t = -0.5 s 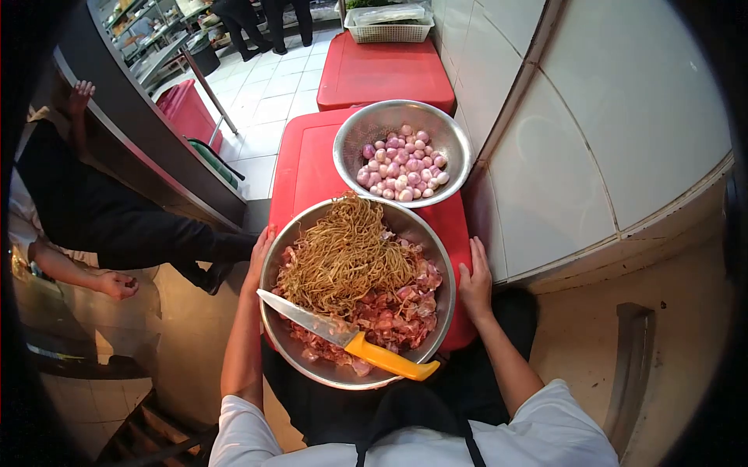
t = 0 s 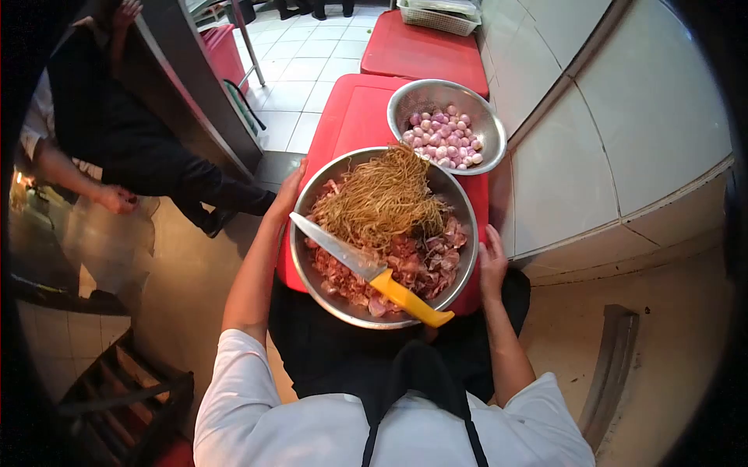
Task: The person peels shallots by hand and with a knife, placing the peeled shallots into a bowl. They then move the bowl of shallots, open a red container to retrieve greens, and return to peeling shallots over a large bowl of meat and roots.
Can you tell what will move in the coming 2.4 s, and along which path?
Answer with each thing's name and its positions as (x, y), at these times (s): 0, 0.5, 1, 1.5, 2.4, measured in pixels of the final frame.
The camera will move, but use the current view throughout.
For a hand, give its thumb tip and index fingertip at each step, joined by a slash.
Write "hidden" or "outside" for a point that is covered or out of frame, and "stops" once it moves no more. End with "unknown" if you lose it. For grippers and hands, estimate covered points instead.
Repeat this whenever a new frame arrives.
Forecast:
yellow-handled knife: (370, 271) (366, 268) (438, 246) (426, 255) (397, 257)
left hand: (301, 163)/(311, 166) (290, 240)/(292, 238) (347, 284)/(343, 279) (365, 280)/(349, 277) (361, 283)/(352, 279)
right hand: (482, 243)/(488, 227) (383, 312)/(386, 280) (456, 287)/(444, 274) (446, 280)/(424, 296) (406, 275)/(395, 280)

